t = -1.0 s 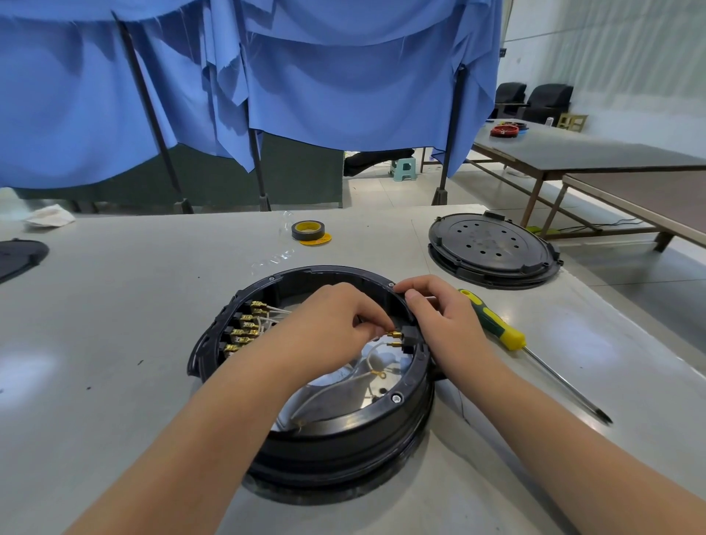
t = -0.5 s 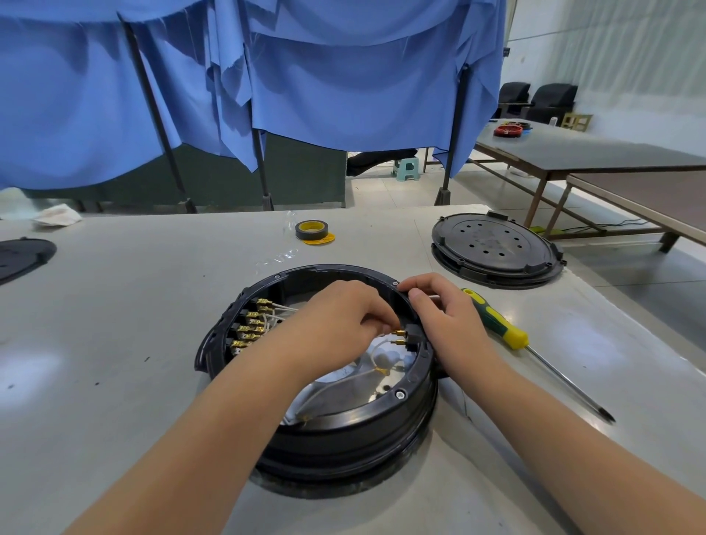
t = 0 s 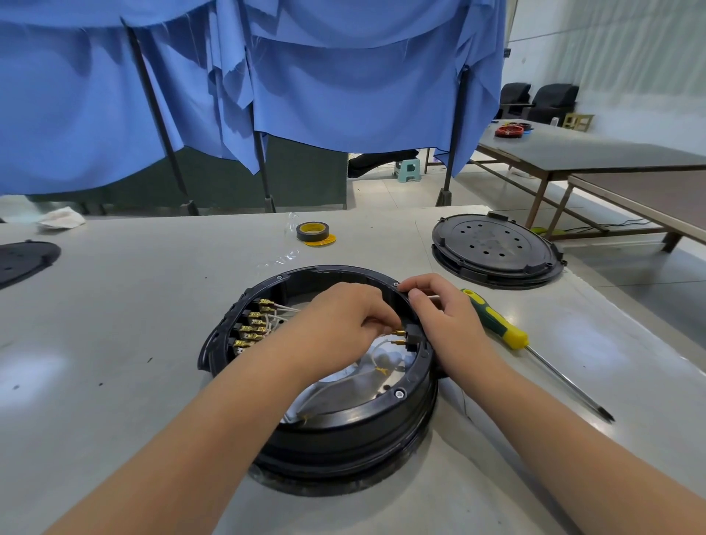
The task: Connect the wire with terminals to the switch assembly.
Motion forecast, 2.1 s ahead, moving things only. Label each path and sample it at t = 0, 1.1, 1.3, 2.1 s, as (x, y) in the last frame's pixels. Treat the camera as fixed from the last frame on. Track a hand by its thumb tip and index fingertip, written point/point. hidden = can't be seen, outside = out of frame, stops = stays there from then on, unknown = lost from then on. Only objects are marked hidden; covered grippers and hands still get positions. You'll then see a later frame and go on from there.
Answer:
left hand: (390, 320)/(408, 323) (393, 322)/(408, 324) (390, 319)/(408, 322) (366, 272)/(390, 261)

